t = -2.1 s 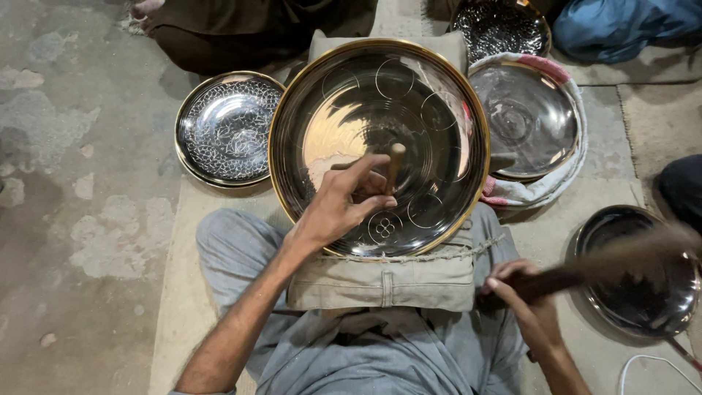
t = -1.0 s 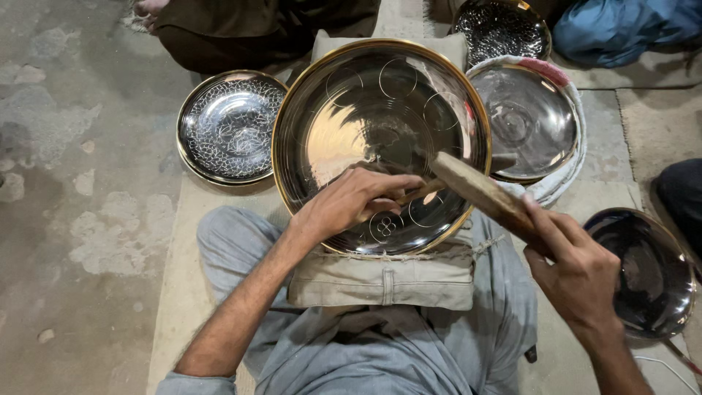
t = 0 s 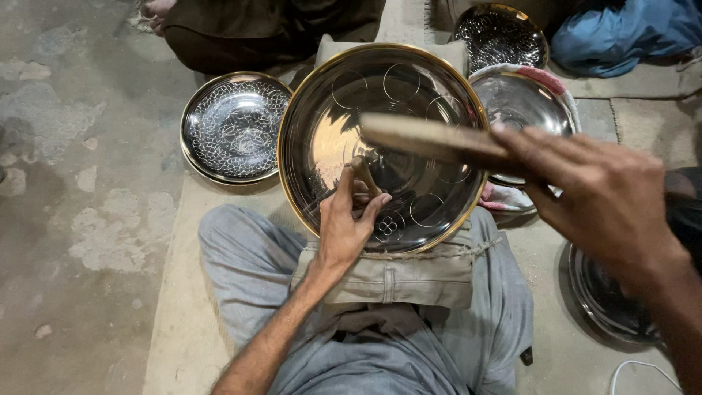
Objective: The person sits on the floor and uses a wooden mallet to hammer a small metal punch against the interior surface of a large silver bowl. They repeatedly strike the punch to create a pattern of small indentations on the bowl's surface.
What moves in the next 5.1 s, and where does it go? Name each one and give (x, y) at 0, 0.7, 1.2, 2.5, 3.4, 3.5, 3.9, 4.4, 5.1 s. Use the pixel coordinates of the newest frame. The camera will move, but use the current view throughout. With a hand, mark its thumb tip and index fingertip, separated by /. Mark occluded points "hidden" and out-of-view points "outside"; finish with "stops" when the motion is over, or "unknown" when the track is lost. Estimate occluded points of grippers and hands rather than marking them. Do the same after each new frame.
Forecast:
long wooden mallet: (494, 151) (504, 147) (493, 164) (519, 223) (520, 248) (515, 232) (529, 188) (509, 149) (480, 138)
small metal punch: (365, 178) (379, 177) (399, 179) (428, 195) (408, 177) (405, 174) (411, 181) (402, 176) (381, 178)
left hand: (388, 196)/(371, 178) (394, 199)/(376, 169) (397, 204)/(394, 167) (404, 220)/(428, 183) (396, 201)/(409, 164) (395, 202)/(400, 164) (397, 204)/(408, 168) (394, 204)/(396, 165) (389, 203)/(376, 167)
right hand: (516, 176)/(500, 132) (513, 154)/(471, 130) (526, 190)/(504, 150) (526, 266)/(544, 220) (507, 284)/(528, 259) (506, 281)/(534, 245) (537, 234)/(554, 186) (534, 195)/(537, 132) (516, 164)/(480, 113)

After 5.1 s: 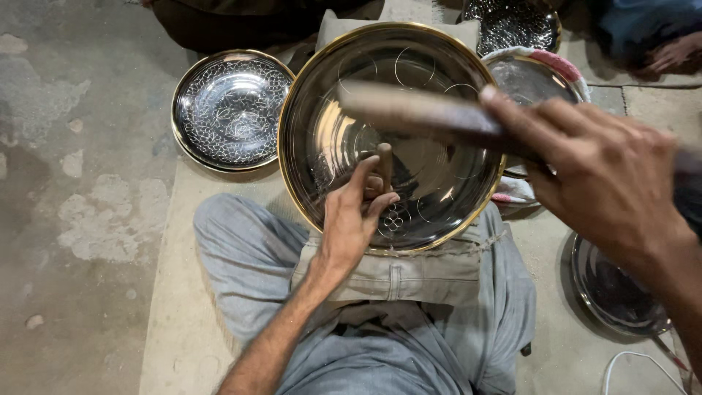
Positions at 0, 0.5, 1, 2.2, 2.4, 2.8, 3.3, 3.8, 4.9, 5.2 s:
long wooden mallet: (494, 128) (479, 127) (495, 126) (524, 228) (528, 211) (566, 213) (573, 190) (569, 165) (490, 144) (486, 134)
small metal punch: (385, 168) (382, 170) (401, 169) (428, 176) (431, 180) (433, 188) (434, 190) (428, 182) (368, 178) (367, 175)
left hand: (394, 194)/(380, 156) (392, 193)/(375, 157) (396, 197)/(398, 157) (409, 201)/(430, 165) (406, 203)/(430, 162) (405, 209)/(435, 170) (404, 210)/(430, 174) (400, 206)/(422, 164) (387, 200)/(365, 164) (387, 199)/(364, 168)
right hand: (530, 157)/(495, 102) (511, 158)/(482, 101) (540, 171)/(528, 107) (520, 267)/(541, 231) (525, 266)/(555, 222) (535, 247)/(564, 218) (537, 236)/(574, 199) (546, 225)/(575, 181) (523, 173)/(478, 129) (510, 158)/(471, 112)

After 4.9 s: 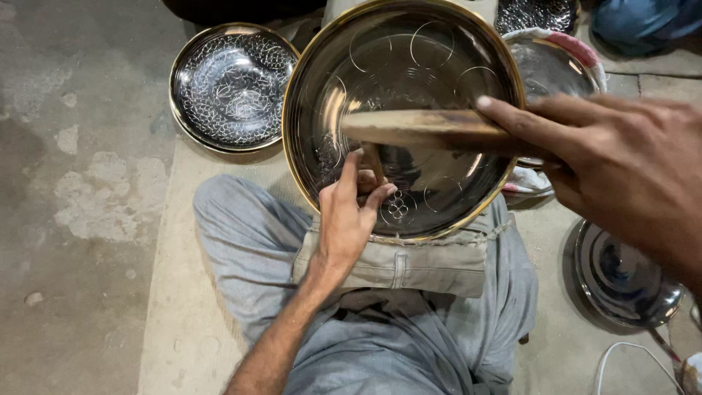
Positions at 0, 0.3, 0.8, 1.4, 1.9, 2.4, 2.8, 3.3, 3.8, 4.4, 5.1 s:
long wooden mallet: (505, 132) (502, 120) (496, 123) (522, 169) (505, 234) (537, 210) (561, 203) (557, 205) (561, 200) (506, 179) (543, 89)
small metal punch: (374, 163) (373, 160) (394, 157) (433, 181) (443, 203) (437, 174) (437, 178) (439, 177) (434, 175) (425, 175) (396, 157)
left hand: (393, 187)/(371, 149) (394, 186)/(371, 153) (399, 188)/(386, 147) (411, 205)/(433, 165) (404, 204)/(439, 190) (404, 196)/(437, 157) (409, 198)/(441, 159) (407, 198)/(436, 159) (399, 198)/(429, 159) (404, 196)/(422, 152) (391, 187)/(389, 143)
right hand: (538, 162)/(494, 114) (525, 147)/(488, 97) (545, 164)/(520, 103) (536, 224)/(549, 168) (518, 266)/(533, 234) (525, 259)/(559, 217) (533, 244)/(570, 214) (541, 230)/(583, 194) (545, 222)/(582, 179) (540, 232)/(536, 173) (546, 165)/(572, 97)

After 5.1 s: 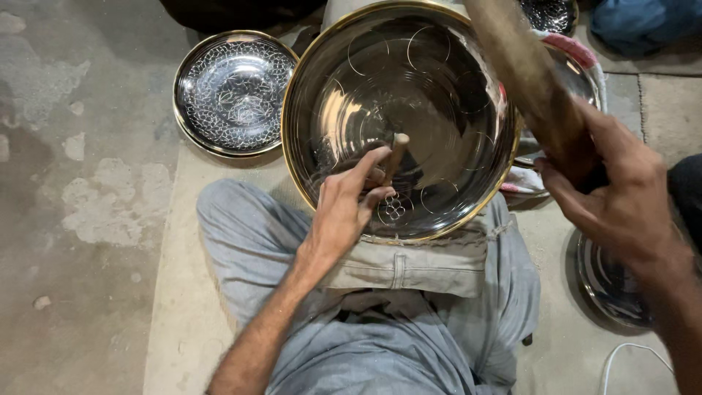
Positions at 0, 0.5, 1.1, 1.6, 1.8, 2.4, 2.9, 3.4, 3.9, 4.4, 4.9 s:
long wooden mallet: (537, 90) (470, 100) (493, 127) (493, 128) (454, 114) (513, 148) (490, 189) (544, 288) (567, 320) (522, 316) (527, 201)
small metal punch: (394, 159) (362, 166) (349, 180) (352, 178) (358, 173) (390, 175) (420, 187) (429, 223) (347, 170) (370, 182) (383, 176)
left hand: (390, 189)/(386, 145) (380, 189)/(357, 155) (378, 191)/(352, 169) (380, 191)/(351, 165) (382, 192)/(355, 163) (386, 194)/(384, 158) (398, 211)/(415, 177) (381, 232)/(428, 209) (357, 198)/(355, 160) (375, 207)/(364, 166) (381, 201)/(379, 161)
right hand: (542, 164)/(566, 97) (504, 144)/(490, 73) (465, 145)/(422, 99) (463, 141)/(420, 96) (477, 147)/(439, 78) (527, 166)/(486, 123) (523, 230)/(532, 182) (509, 285)/(549, 267) (485, 321)/(516, 312) (461, 321)/(474, 315) (502, 269)/(524, 217)

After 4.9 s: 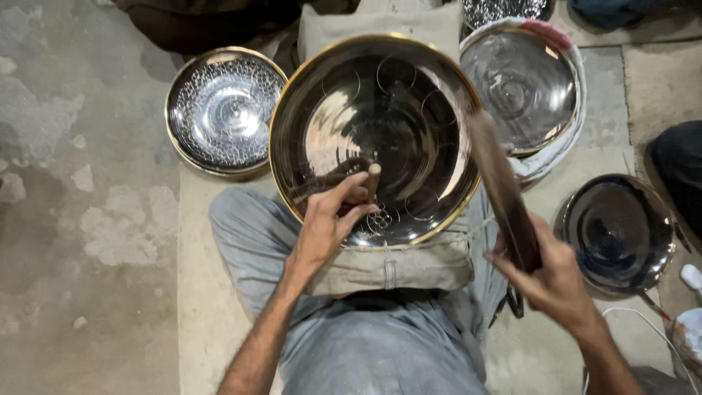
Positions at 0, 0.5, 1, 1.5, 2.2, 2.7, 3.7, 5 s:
long wooden mallet: (507, 195) (465, 163) (460, 155) (450, 137) (489, 156) (495, 164) (513, 273) (491, 161)
small metal punch: (372, 184) (380, 185) (375, 180) (377, 179) (373, 185) (366, 186) (420, 222) (355, 198)
left hand: (372, 207)/(366, 171) (374, 206)/(374, 169) (376, 207)/(371, 169) (377, 208)/(370, 171) (373, 209)/(366, 174) (372, 205)/(360, 172) (382, 231)/(420, 210) (377, 211)/(354, 187)
right hand: (488, 260)/(505, 211) (497, 206)/(494, 153) (493, 191)/(481, 146) (493, 177)/(481, 129) (499, 188)/(471, 143) (496, 191)/(468, 148) (492, 283)/(513, 269) (484, 158)/(440, 142)

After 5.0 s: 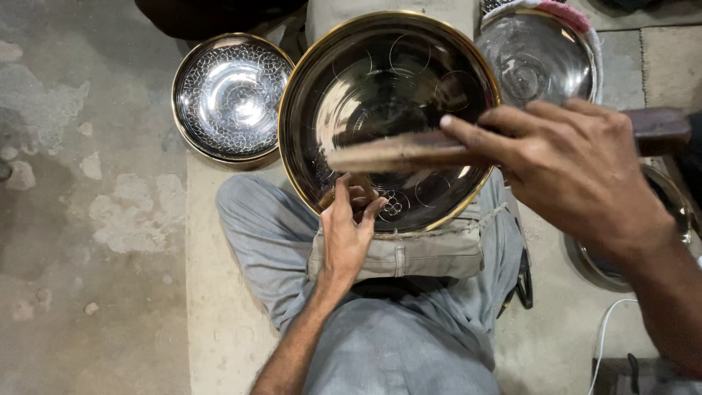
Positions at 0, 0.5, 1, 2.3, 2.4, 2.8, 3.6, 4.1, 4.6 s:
long wooden mallet: (505, 145) (510, 146) (483, 165) (506, 195) (497, 182) (459, 129) (477, 135) (464, 128) (489, 168)
small metal punch: (363, 185) (371, 179) (392, 179) (365, 177) (364, 177) (365, 177) (365, 179) (358, 181) (419, 191)
left hand: (385, 199)/(362, 174) (380, 195)/(365, 163) (392, 203)/(386, 165) (374, 200)/(359, 166) (374, 200)/(358, 167) (377, 199)/(359, 167) (375, 201)/(357, 169) (379, 203)/(358, 177) (400, 215)/(415, 180)
right hand: (497, 142)/(452, 126) (493, 163)/(464, 128) (516, 194)/(496, 154) (525, 234)/(532, 186) (518, 217)/(525, 169) (494, 159)/(488, 112) (488, 146)/(459, 112) (484, 148)/(461, 112) (502, 212)/(529, 174)

